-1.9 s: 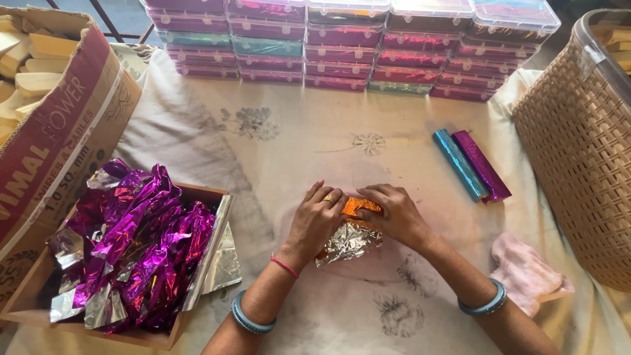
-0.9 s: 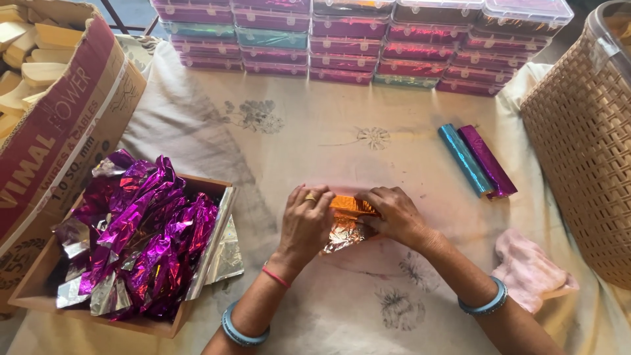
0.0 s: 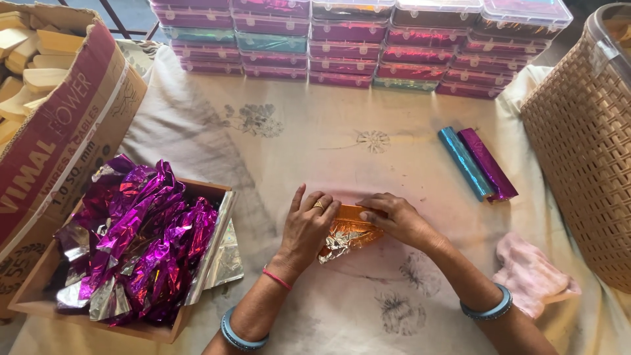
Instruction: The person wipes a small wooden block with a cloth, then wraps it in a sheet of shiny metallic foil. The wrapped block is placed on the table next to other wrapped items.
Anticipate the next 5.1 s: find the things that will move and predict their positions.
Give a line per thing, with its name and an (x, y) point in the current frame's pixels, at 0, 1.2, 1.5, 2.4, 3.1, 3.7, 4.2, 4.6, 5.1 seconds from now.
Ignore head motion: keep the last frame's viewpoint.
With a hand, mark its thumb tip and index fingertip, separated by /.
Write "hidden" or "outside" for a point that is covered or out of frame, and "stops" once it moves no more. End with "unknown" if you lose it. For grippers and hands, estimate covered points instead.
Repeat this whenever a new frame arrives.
orange foil-wrapped block: (353, 215) (354, 189) (354, 191) (362, 199) (353, 200) (352, 207) (351, 210) (369, 201) (435, 173)
left hand: (328, 217)/(336, 201) (332, 230)/(325, 225) (328, 219)/(319, 216) (340, 202)/(350, 189) (302, 181)/(305, 174) (329, 207)/(327, 196) (325, 225)/(330, 186) (325, 227)/(328, 184) (333, 210)/(335, 189)
right hand: (362, 216)/(360, 204) (372, 204)/(371, 182) (371, 206)/(370, 183) (367, 208)/(371, 187) (368, 212)/(368, 188) (367, 221)/(367, 200) (368, 223)/(367, 200) (383, 219)/(388, 196) (437, 192)/(455, 179)

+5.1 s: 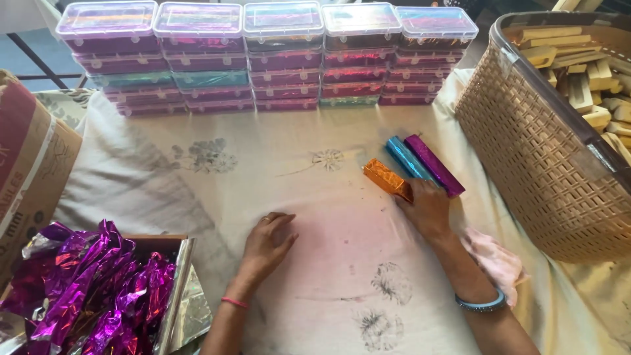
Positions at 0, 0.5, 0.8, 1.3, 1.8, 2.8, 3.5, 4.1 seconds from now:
left hand: (296, 236)/(294, 214) (350, 174)/(348, 173) (356, 175)/(353, 175) (356, 175)/(352, 172) (361, 172)/(356, 172) (362, 166)/(364, 160) (358, 170)/(352, 174) (353, 181)/(349, 180)

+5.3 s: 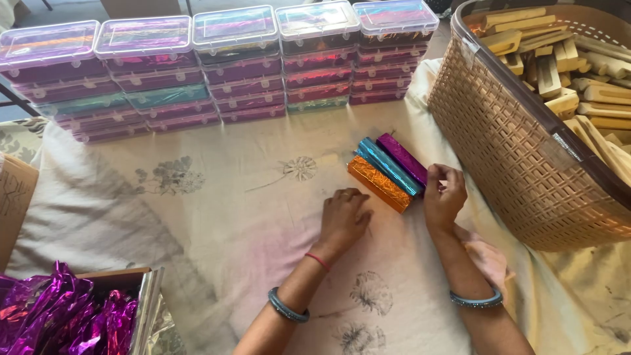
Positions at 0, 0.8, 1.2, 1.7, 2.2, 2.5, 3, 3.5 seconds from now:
pale pink cloth: (486, 264) (486, 264) (486, 264) (486, 264) (460, 256) (428, 250) (294, 171) (339, 289)
left hand: (369, 213)/(366, 198) (376, 201)/(376, 185) (366, 249)/(365, 222) outside (300, 276)/(304, 271) (290, 266)/(293, 260) (267, 256)/(270, 246) (267, 256)/(273, 248)
right hand: (426, 167)/(429, 168) (420, 169)/(426, 167) (411, 174)/(419, 168) (336, 266)/(328, 235) (444, 272)/(448, 239) (418, 263)/(415, 245) (294, 184)/(288, 171) (349, 302)/(337, 302)

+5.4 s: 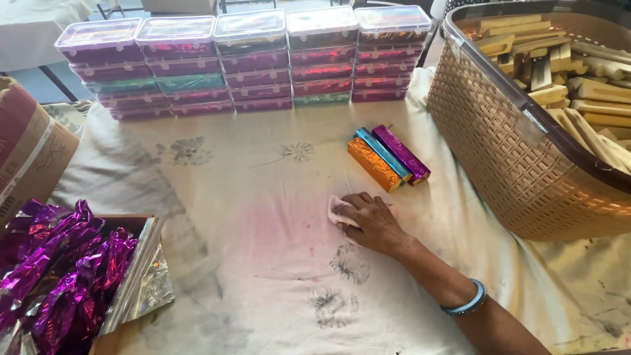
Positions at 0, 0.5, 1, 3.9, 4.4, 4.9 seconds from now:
pale pink cloth: (344, 211) (345, 213) (346, 212) (365, 214) (361, 212) (359, 215)
right hand: (344, 228)/(336, 209) (345, 229)/(336, 210) (345, 226)/(341, 209) (357, 222)/(358, 206) (355, 218)/(355, 204) (354, 216)/(354, 204)

